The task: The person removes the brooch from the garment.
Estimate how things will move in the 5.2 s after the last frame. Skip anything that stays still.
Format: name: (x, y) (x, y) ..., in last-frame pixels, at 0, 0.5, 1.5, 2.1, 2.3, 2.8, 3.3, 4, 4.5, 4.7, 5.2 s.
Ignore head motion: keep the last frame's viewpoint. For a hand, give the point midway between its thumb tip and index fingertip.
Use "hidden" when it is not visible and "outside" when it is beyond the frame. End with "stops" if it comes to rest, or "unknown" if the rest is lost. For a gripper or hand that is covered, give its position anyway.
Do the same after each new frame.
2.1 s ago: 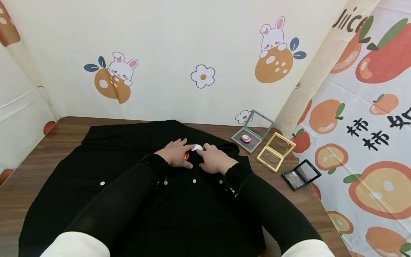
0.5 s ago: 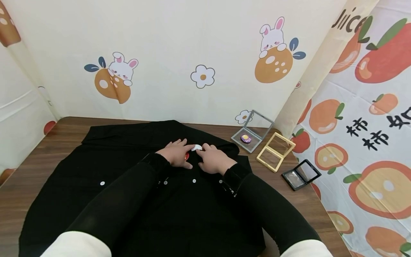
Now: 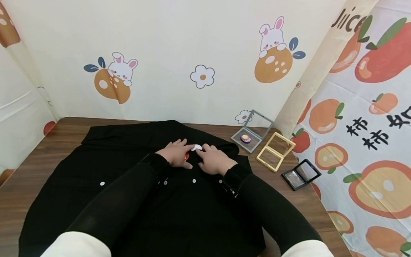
round orange brooch with white back: (197, 148) (197, 148) (196, 148) (198, 146) (198, 146) (197, 146) (194, 147) (192, 147) (192, 139) (193, 141) (192, 150)

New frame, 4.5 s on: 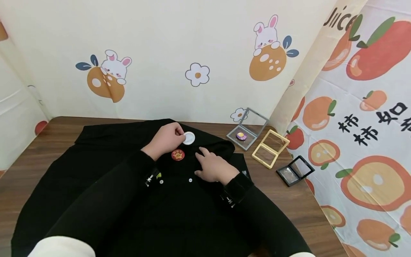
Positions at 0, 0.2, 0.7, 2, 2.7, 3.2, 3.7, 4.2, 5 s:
round orange brooch with white back: (188, 138) (188, 140) (187, 149) (194, 158) (192, 157) (191, 160) (191, 160) (191, 160) (193, 164)
left hand: (183, 137) (183, 139) (180, 149) (188, 162) (186, 160) (185, 160) (185, 162) (185, 162) (190, 169)
right hand: (194, 163) (191, 156) (189, 154) (193, 159) (191, 159) (189, 163) (189, 165) (187, 163) (192, 163)

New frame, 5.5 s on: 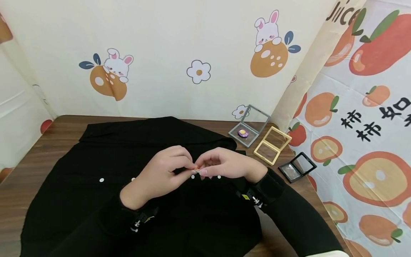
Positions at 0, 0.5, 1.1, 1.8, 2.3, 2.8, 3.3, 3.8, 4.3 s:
round orange brooch with white back: (196, 170) (201, 175) (239, 161) (264, 146) (264, 147) (263, 147) (263, 148) (264, 149) (266, 151)
left hand: (196, 173) (198, 177) (166, 160) (164, 162) (164, 162) (164, 162) (164, 162) (163, 158) (171, 152)
right hand: (198, 173) (201, 179) (235, 164) (267, 148) (267, 146) (266, 148) (267, 146) (248, 141) (196, 153)

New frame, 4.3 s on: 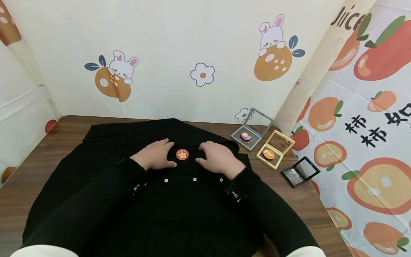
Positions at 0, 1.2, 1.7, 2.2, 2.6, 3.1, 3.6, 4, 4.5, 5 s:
round red brooch with white back: (182, 154) (181, 154) (181, 153) (181, 151) (182, 148) (182, 145) (181, 145) stops
right hand: (198, 155) (181, 156) (183, 154) (183, 153) (184, 150) (184, 143) (185, 145) (184, 151) (184, 153) (180, 156)

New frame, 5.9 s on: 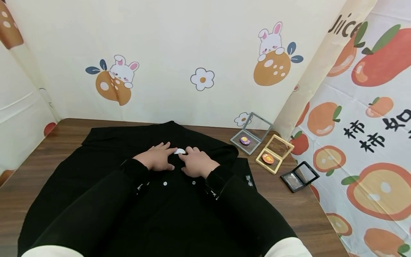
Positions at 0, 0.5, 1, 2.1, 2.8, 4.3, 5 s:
round red brooch with white back: (180, 152) (180, 152) (180, 152) (181, 152) (181, 150) (184, 143) (189, 154)
right hand: (178, 162) (178, 162) (178, 162) (178, 163) (178, 163) (183, 155) (190, 156)

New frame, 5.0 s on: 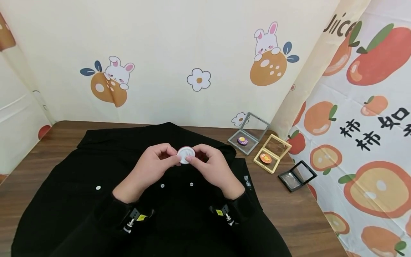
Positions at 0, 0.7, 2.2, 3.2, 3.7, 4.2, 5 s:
round red brooch with white back: (186, 155) (190, 158) (188, 155) (186, 159) (188, 167) (190, 176) (240, 172)
left hand: (179, 159) (184, 160) (182, 156) (180, 158) (183, 168) (189, 180) (167, 172)
right hand: (187, 157) (192, 162) (186, 156) (183, 160) (186, 165) (190, 179) (236, 176)

